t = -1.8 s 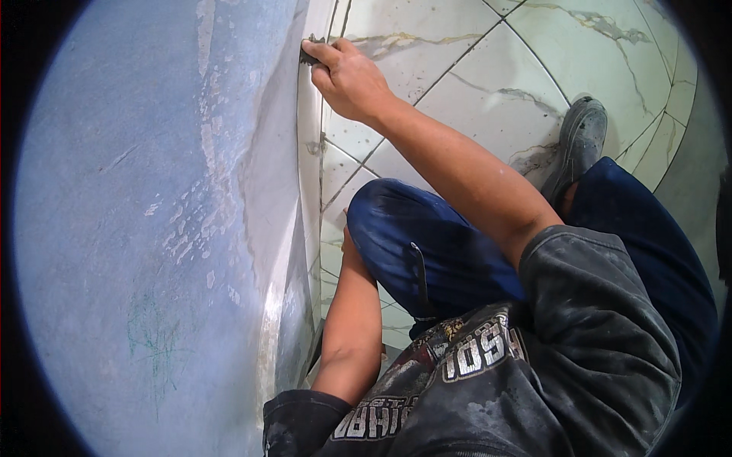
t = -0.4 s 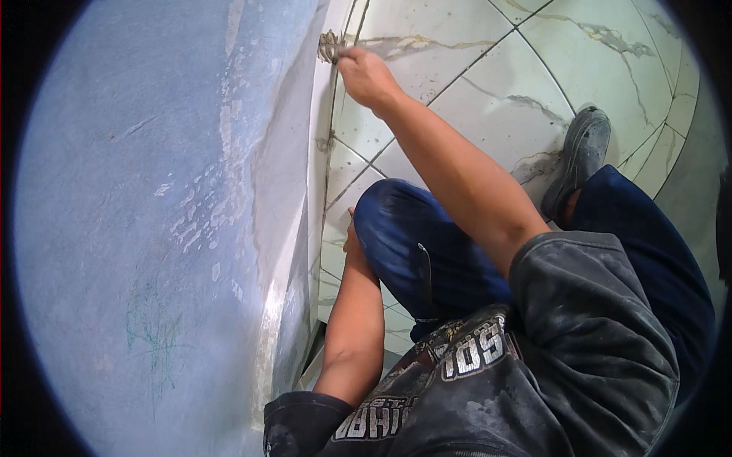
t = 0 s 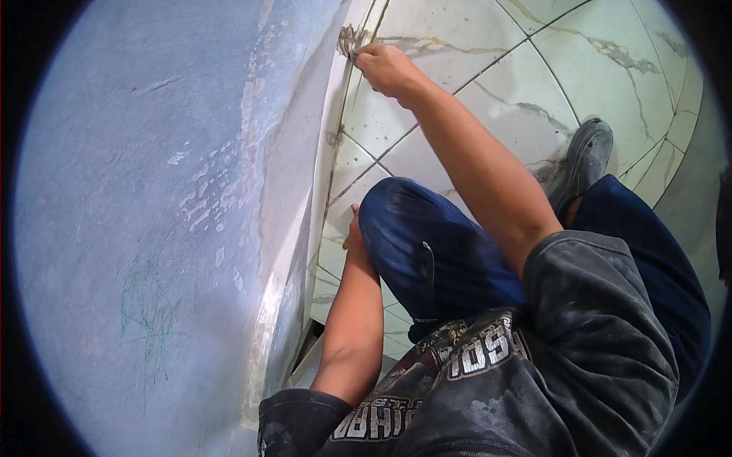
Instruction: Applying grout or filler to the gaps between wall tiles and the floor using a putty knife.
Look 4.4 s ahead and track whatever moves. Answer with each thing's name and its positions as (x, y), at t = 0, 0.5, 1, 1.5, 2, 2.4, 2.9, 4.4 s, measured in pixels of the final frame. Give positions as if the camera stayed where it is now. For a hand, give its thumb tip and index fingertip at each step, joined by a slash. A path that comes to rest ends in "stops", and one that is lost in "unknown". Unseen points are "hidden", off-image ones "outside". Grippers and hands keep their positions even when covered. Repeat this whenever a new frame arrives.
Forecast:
small dark rubber grout spreader: (357, 55) (387, 5) (387, 47) hidden hidden hidden outside outside
left hand: (357, 201)/(390, 195) (388, 209)/(395, 197) (351, 202)/(384, 197) (344, 223)/(362, 225) (357, 219)/(378, 220) (354, 221)/(376, 222) (350, 219)/(372, 219) (475, 117)/(430, 58)
right hand: (365, 51)/(360, 48) (388, 14)/(387, 4) (401, 52)/(388, 48) unknown

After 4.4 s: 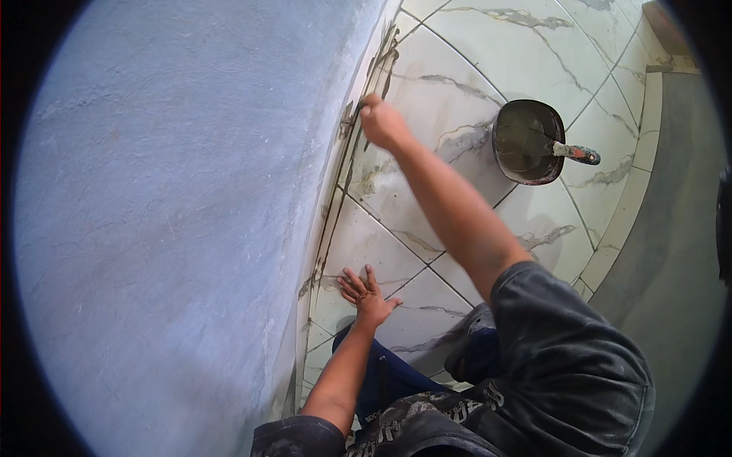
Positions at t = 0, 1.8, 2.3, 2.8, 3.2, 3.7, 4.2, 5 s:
small dark rubber grout spreader: (363, 104) (313, 309) (324, 297) (320, 294) (337, 305) (333, 253) (311, 269) (308, 297)
left hand: (398, 300)/(363, 266) outside unknown
right hand: (363, 108)/(363, 104) (314, 317)/(315, 302) (321, 307)/(323, 294) (322, 305)/(323, 292) (340, 312)/(338, 299) (336, 260)/(335, 244) (315, 274)/(312, 258) (316, 302)/(307, 287)

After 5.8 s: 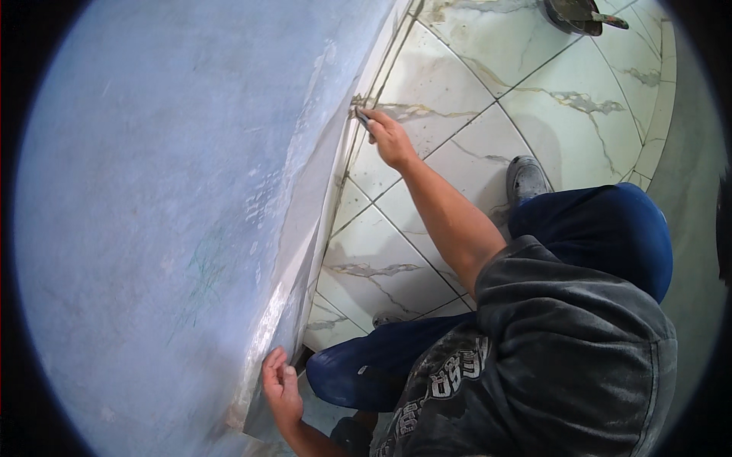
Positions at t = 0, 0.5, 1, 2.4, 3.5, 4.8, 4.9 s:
small dark rubber grout spreader: (363, 118) (440, 5) outside outside outside outside outside
right hand: (368, 125)/(357, 116) (437, 12)/(434, 7) outside outside outside outside outside

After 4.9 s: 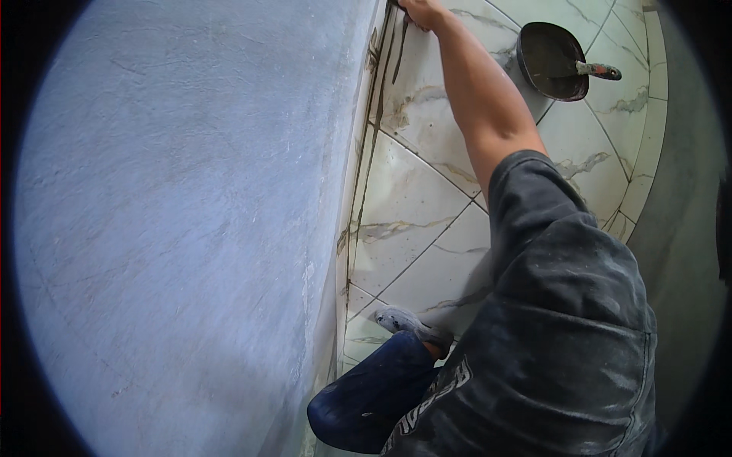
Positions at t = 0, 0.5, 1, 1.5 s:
small dark rubber grout spreader: (399, 5) outside outside (381, 51)
right hand: outside outside outside (387, 58)/(383, 53)

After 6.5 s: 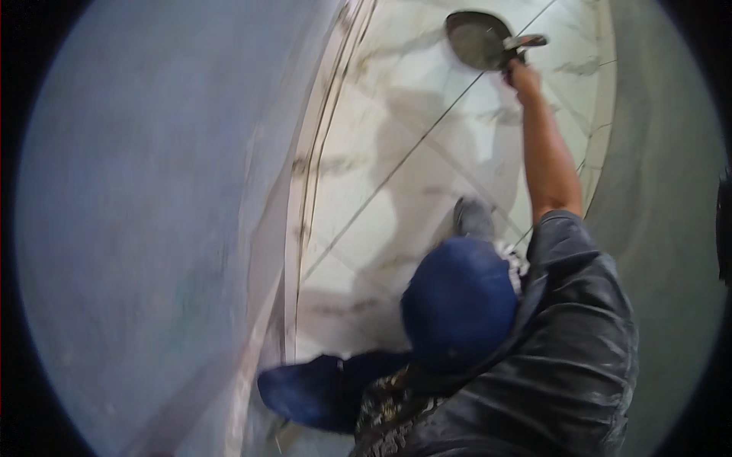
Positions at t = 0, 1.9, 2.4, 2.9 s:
small dark rubber grout spreader: (511, 71) (440, 281) (452, 296) (425, 327)
dark plastic scoop of grout: (479, 40) (401, 283) (400, 285) (393, 308)
putty knife with red and black handle: (519, 42) (431, 267) (429, 272) (420, 298)
right hand: (511, 58)/(509, 63) (433, 290)/(433, 285) (441, 297)/(443, 299) (422, 333)/(423, 318)

